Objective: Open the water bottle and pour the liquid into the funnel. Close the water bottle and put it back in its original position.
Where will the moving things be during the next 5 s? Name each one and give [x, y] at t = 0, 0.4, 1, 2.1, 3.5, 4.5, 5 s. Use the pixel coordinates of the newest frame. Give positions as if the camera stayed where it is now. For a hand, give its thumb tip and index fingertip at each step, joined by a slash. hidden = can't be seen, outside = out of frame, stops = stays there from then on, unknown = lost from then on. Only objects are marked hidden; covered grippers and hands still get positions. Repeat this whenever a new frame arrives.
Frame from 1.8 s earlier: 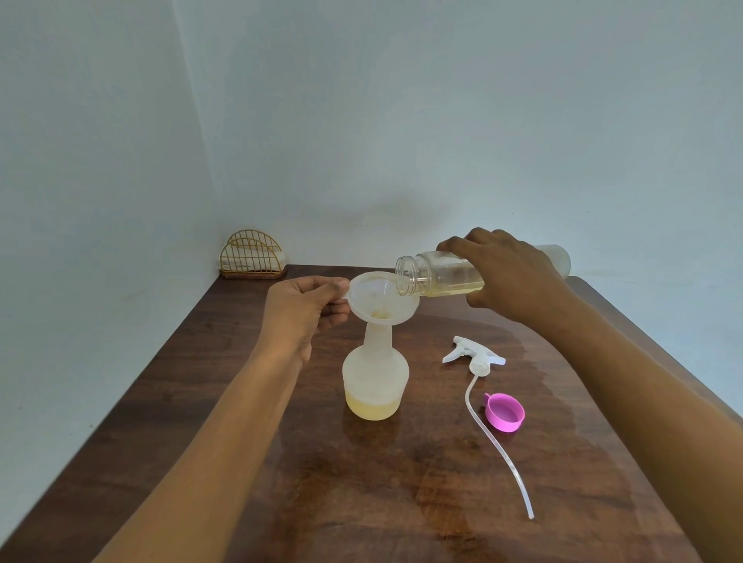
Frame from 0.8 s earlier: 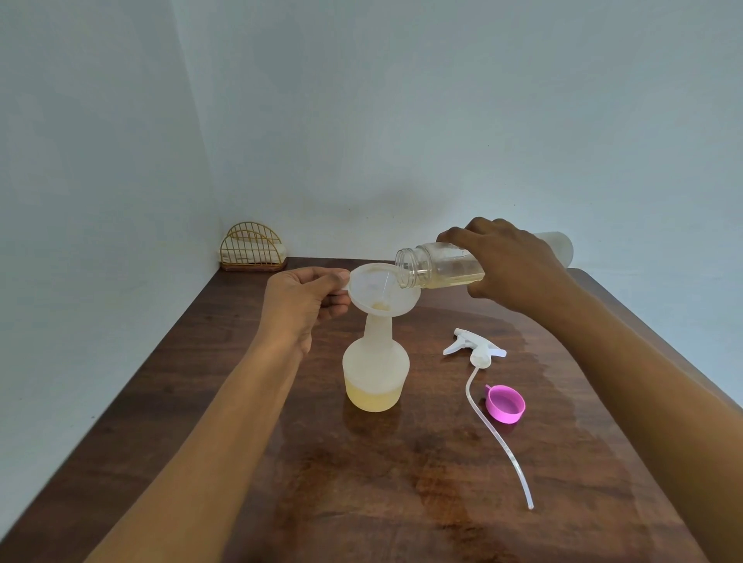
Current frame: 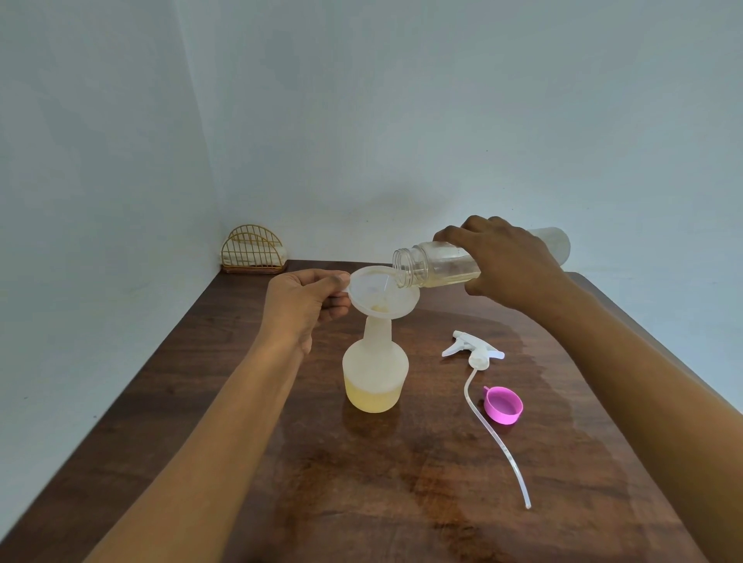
clear water bottle: [474, 260] [475, 256] [474, 261] [474, 316] [403, 394] [389, 401] [389, 402]
pink bottle cap: [503, 404] [503, 404] [503, 404] [503, 404] [503, 404] [491, 399] [460, 339]
white plastic funnel: [383, 293] [384, 293] [383, 293] [382, 294] [367, 326] stops
left hand: [343, 276]/[346, 277] [343, 277]/[346, 277] [344, 277]/[345, 278] [341, 278]/[341, 277] [405, 456]/[374, 365] [412, 454]/[379, 376] [409, 458]/[382, 377]
right hand: [466, 280]/[437, 232] [467, 277]/[438, 228] [463, 284]/[435, 233] [461, 337]/[462, 290] [369, 407]/[408, 354] [494, 405]/[488, 389] [450, 322]/[452, 294]

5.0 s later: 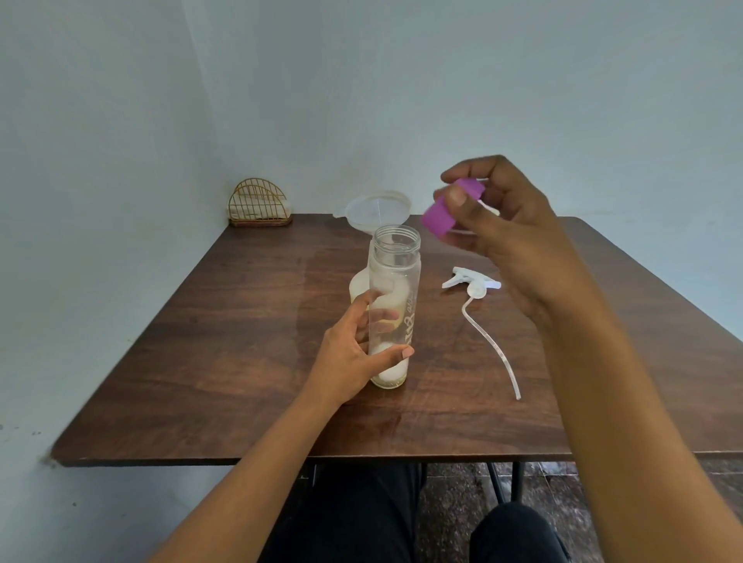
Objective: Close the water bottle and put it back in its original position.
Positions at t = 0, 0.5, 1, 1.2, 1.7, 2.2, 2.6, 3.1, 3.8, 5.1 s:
clear water bottle: [392, 308] [394, 313] [394, 313] [393, 313] [394, 314] [393, 314] [395, 314] [390, 316] [384, 311] [299, 189]
pink bottle cap: [450, 207] [395, 240] [396, 247] [394, 241] [397, 242] [393, 244] [395, 244] [390, 240] [386, 240] [297, 143]
left hand: [411, 352]/[386, 288] [411, 353]/[388, 290] [411, 353]/[387, 288] [411, 354]/[387, 290] [409, 354]/[388, 291] [410, 354]/[388, 290] [411, 355]/[390, 292] [409, 353]/[388, 293] [384, 373]/[364, 302] [257, 269]/[243, 254]
right hand: [442, 193]/[444, 175] [392, 254]/[367, 209] [333, 224]/[418, 216] [383, 235]/[368, 230] [364, 193]/[409, 210] [388, 225]/[381, 216] [374, 260]/[360, 222] [365, 260]/[375, 233] [394, 360]/[401, 312] [287, 216]/[308, 200]

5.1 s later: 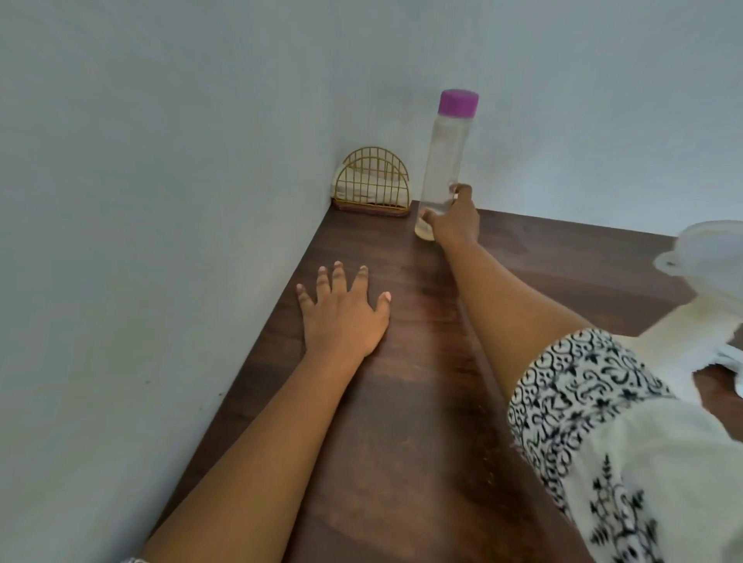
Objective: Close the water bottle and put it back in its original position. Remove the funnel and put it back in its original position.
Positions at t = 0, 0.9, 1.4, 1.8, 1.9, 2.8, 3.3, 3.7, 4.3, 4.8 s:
clear water bottle: [443, 172] [444, 148] [446, 159] stops
pink bottle cap: [457, 103] [463, 88] [475, 89] stops
white plastic funnel: [717, 265] [717, 265] [717, 265] [717, 265] [717, 265] [740, 272] outside outside outside outside
translucent spray bottle: [662, 354] [662, 354] [662, 354] [663, 403] [642, 394] [636, 392] [645, 397] [635, 392] [642, 394] [636, 391]
left hand: [387, 288]/[362, 258] [389, 289]/[362, 264] [625, 359]/[578, 286] outside/[690, 316] [718, 383]/[659, 316] [701, 382]/[656, 331] [720, 387]/[669, 335] [702, 383]/[663, 334] [726, 391]/[671, 337] [721, 390]/[660, 330]
right hand: [421, 209]/[451, 188] [439, 167]/[465, 133] outside/[709, 152] outside/[709, 234] outside/[677, 242] outside outside outside outside outside

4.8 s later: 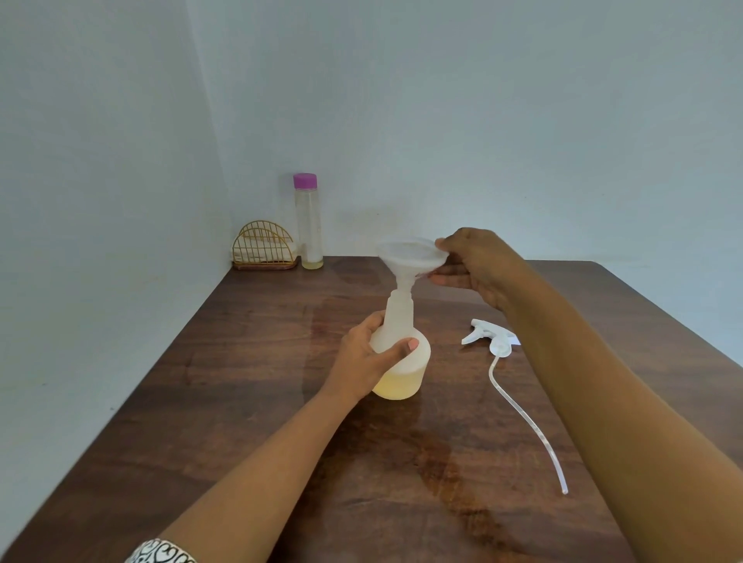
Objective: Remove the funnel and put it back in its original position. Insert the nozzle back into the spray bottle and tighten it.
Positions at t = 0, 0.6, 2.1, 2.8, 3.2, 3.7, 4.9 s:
white plastic funnel: [411, 259] [414, 235] [380, 298] [365, 286] [349, 259] stops
left hand: [416, 339]/[403, 314] [417, 345]/[402, 319] [392, 333]/[387, 303] [321, 308]/[306, 294] [320, 307]/[306, 293] [321, 308]/[307, 294] [541, 414]/[542, 428]
right hand: [436, 238]/[439, 247] [444, 218]/[437, 226] [389, 310]/[373, 288] [367, 304]/[369, 280] [345, 271]/[358, 252] [356, 258]/[373, 236] [482, 330]/[509, 325]

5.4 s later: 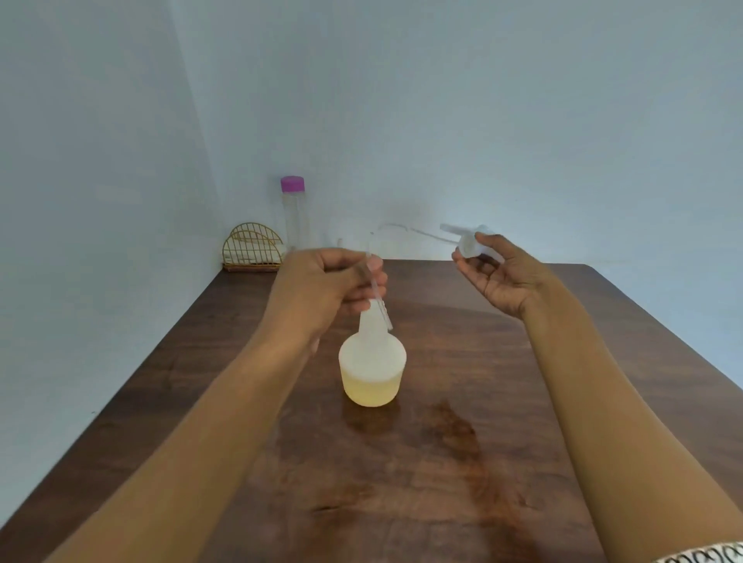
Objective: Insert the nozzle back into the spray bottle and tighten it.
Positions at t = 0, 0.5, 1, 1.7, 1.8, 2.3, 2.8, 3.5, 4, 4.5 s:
white spray nozzle with tube: [469, 239] [501, 245] [528, 186] [370, 267] [370, 275] [372, 276] [372, 271] [385, 275] [391, 269] [394, 269]
left hand: [381, 257]/[381, 261] [374, 259]/[375, 261] [380, 300]/[381, 290] [389, 342]/[383, 315] [388, 342]/[384, 317] [385, 345]/[381, 322] [383, 343]/[378, 321] [387, 341]/[380, 322] [387, 341]/[379, 322] [392, 355]/[377, 322]
right hand: [473, 236]/[469, 238] [492, 246]/[493, 247] [502, 217]/[505, 203] [376, 299]/[382, 284] [374, 308]/[376, 293] [374, 314]/[364, 294] [370, 311]/[368, 298] [342, 307]/[388, 299] [366, 312]/[377, 295] [370, 305]/[367, 290]

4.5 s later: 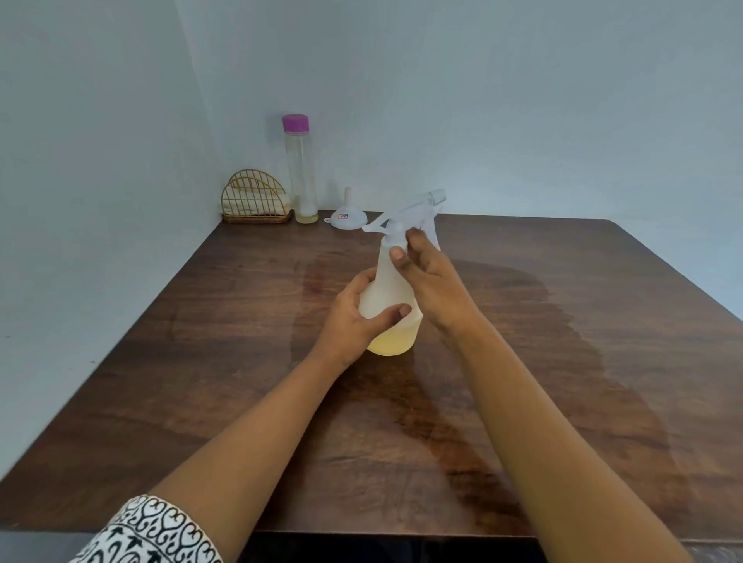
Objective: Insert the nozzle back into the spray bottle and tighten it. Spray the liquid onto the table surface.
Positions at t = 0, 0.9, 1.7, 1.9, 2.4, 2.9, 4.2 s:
white spray nozzle with tube: [410, 217] [414, 227] [409, 231] [406, 231] [410, 236] [417, 233] [517, 314]
translucent spray bottle: [390, 306] [387, 306] [388, 310] [385, 309] [411, 317] [422, 322] [644, 430]
left hand: [412, 303]/[395, 270] [409, 316]/[389, 267] [408, 325]/[388, 273] [407, 326]/[390, 272] [414, 338]/[398, 290] [438, 348]/[400, 281] [292, 321]/[276, 304]
right hand: [389, 248]/[385, 233] [382, 253]/[397, 235] [380, 254]/[390, 249] [380, 249]/[391, 248] [408, 285]/[431, 239] [415, 283]/[425, 253] [511, 346]/[510, 340]

